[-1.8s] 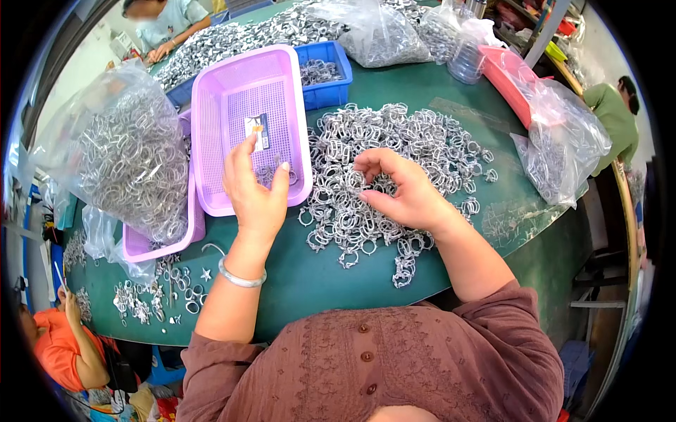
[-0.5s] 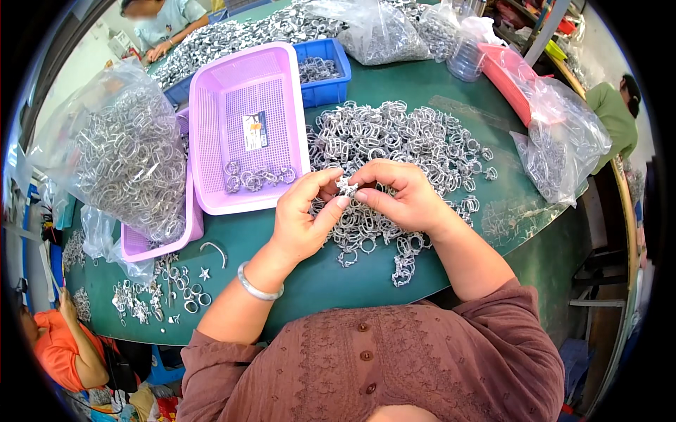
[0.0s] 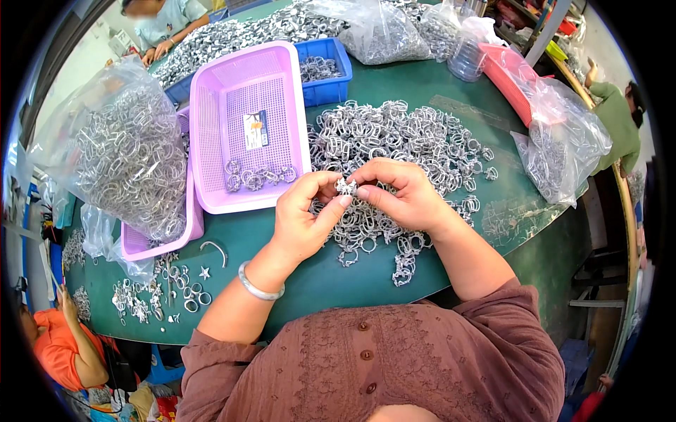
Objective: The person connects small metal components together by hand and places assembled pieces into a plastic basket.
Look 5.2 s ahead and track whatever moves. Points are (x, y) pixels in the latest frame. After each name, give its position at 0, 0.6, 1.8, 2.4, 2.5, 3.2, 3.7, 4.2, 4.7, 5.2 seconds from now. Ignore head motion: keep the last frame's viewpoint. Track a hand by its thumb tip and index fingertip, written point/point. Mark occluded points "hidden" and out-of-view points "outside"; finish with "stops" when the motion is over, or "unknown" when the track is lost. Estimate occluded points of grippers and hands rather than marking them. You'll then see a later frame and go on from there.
left hand: (341, 200)/(340, 177) (342, 201)/(338, 176) (339, 204)/(343, 163) (343, 207)/(342, 161) (345, 208)/(343, 160) (344, 201)/(344, 191) (343, 201)/(341, 177) (335, 195)/(327, 172) (299, 171)/(294, 153) (323, 189)/(325, 179)
right hand: (359, 192)/(353, 183) (360, 192)/(354, 182) (360, 193)/(354, 179) (358, 193)/(353, 179) (358, 193)/(353, 180) (364, 194)/(358, 172) (364, 191)/(356, 167) (367, 187)/(360, 163) (366, 204)/(362, 200) (361, 198)/(363, 189)

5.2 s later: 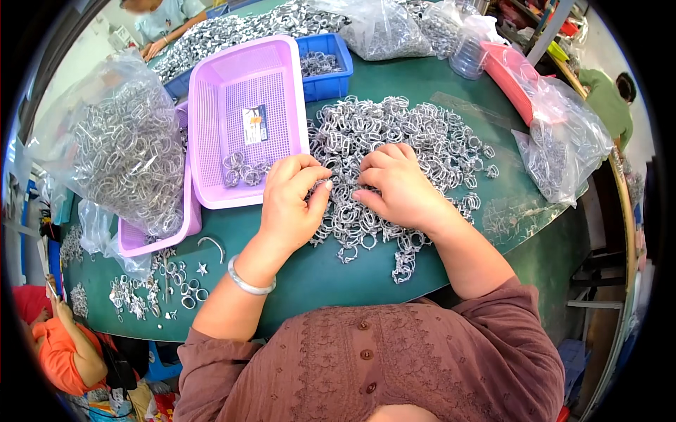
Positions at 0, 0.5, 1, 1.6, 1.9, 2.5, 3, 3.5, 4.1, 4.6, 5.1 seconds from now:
small silver metal ring piece: hidden (353, 192) (350, 188) (351, 187) (350, 185) (350, 181) (350, 180) (352, 182) (354, 178) (352, 183) (352, 184)
left hand: (324, 184)/(327, 173) (346, 206)/(346, 188) (345, 199)/(341, 186) (345, 197)/(343, 177) (351, 201)/(345, 175) (346, 199)/(341, 169) (343, 197)/(341, 170) (343, 198)/(344, 172) stops
right hand: (362, 193)/(364, 183) (366, 195)/(362, 186) (364, 195)/(356, 174) (364, 190)/(360, 178) (363, 192)/(362, 179) (364, 191)/(361, 165) (370, 174)/(361, 162) (365, 181)/(355, 169) (366, 181)/(362, 168) (366, 187)/(361, 169) (367, 187)/(362, 164)

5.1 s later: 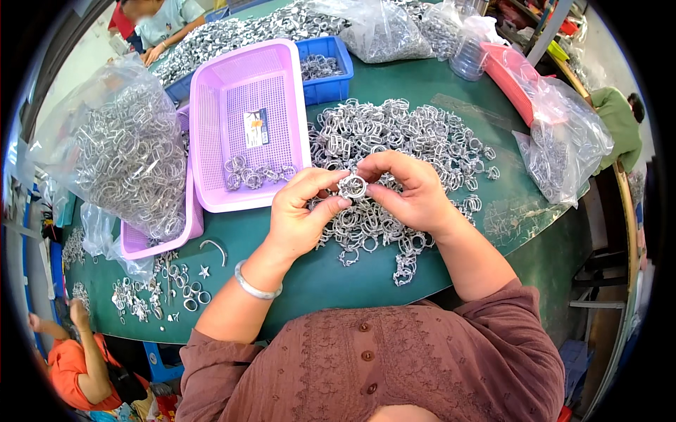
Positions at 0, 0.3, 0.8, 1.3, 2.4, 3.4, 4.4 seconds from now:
small silver metal ring piece: (353, 187) (288, 143) hidden hidden hidden hidden hidden
left hand: (346, 205)/(347, 173) (289, 159)/(277, 143) (325, 186)/(325, 166) (349, 203)/(346, 184) (346, 197)/(341, 170) (342, 193)/(343, 166) (346, 202)/(348, 171)
right hand: (368, 190)/(362, 167) (373, 176)/(368, 163) (375, 190)/(368, 186) (367, 186)/(359, 183) (366, 188)/(356, 176) stops

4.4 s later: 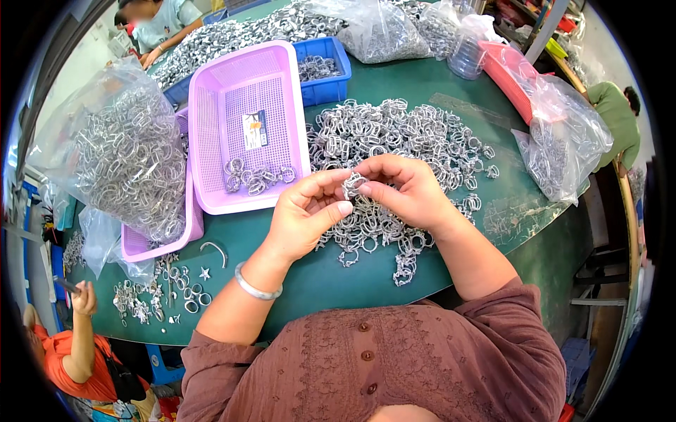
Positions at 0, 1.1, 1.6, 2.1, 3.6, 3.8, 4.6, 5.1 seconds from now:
small silver metal ring piece: (355, 187) (350, 186) (331, 172) hidden (229, 191) stops
left hand: (345, 203)/(347, 172) (347, 203)/(340, 173) (330, 190)/(324, 161) (280, 160)/(273, 142) (342, 201)/(340, 185) (345, 202)/(341, 186) (345, 205)/(331, 167) (343, 201)/(327, 162)
right hand: (361, 190)/(356, 177) (364, 198)/(359, 174) (371, 183)/(365, 165) (357, 199)/(357, 194) (365, 198)/(359, 183) (365, 200)/(361, 187) (363, 198)/(362, 169) (370, 178)/(358, 167)

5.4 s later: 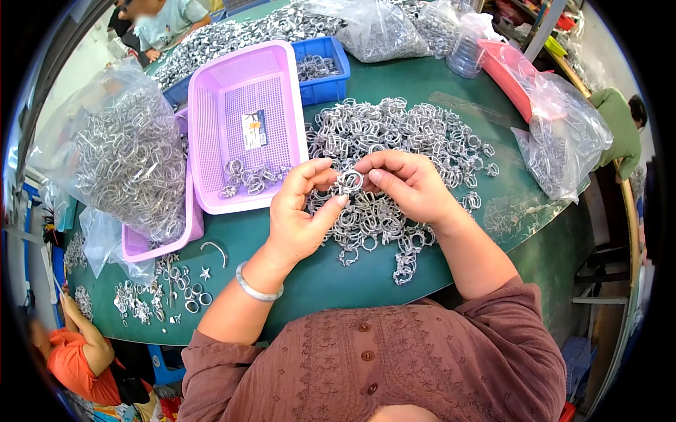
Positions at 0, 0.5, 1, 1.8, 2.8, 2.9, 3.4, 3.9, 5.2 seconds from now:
small silver metal ring piece: (350, 180) (349, 181) (351, 179) (372, 198) (382, 210) (383, 209) (382, 210) stops
left hand: (342, 200)/(327, 161) (342, 199)/(327, 159) (342, 201)/(327, 158) (360, 219)/(348, 165) (368, 226)/(362, 181) (369, 227)/(372, 190) (373, 230)/(375, 204) (371, 229)/(373, 197) (367, 223)/(359, 176)
right hand: (370, 176)/(356, 167) (370, 176)/(355, 166) (373, 173)/(357, 168) (386, 201)/(382, 188) (395, 213)/(394, 197) (396, 211)/(395, 196) (393, 211)/(388, 197) (392, 208)/(389, 195) (393, 212)/(395, 203)

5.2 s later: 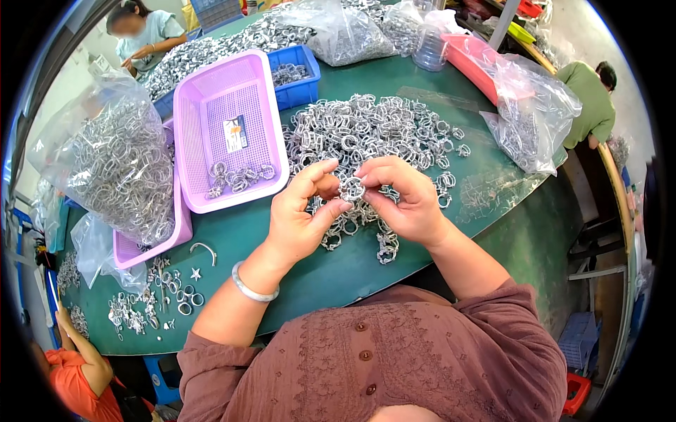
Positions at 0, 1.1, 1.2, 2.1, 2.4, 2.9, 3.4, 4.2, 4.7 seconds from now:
small silver metal ring piece: (352, 189) (354, 192) (354, 193) (345, 146) (330, 46) hidden hidden hidden hidden
small silver metal ring piece: hidden hidden hidden hidden hidden hidden hidden (338, 190) (323, 203)
left hand: (345, 206)/(333, 161) (346, 206)/(340, 163) (346, 208)/(339, 164) (326, 191)/(313, 159) (336, 185)/(330, 165) (325, 192)/(325, 177) (320, 208)/(320, 196) (343, 228)/(327, 187) (326, 214)/(320, 189)
right hand: (368, 191)/(367, 180) (369, 193)/(367, 183) (369, 194)/(367, 185) (348, 148)/(350, 145) (327, 61)/(328, 49) (362, 191)/(359, 181) (359, 215)/(353, 187) (345, 202)/(336, 178) (335, 191)/(320, 193)

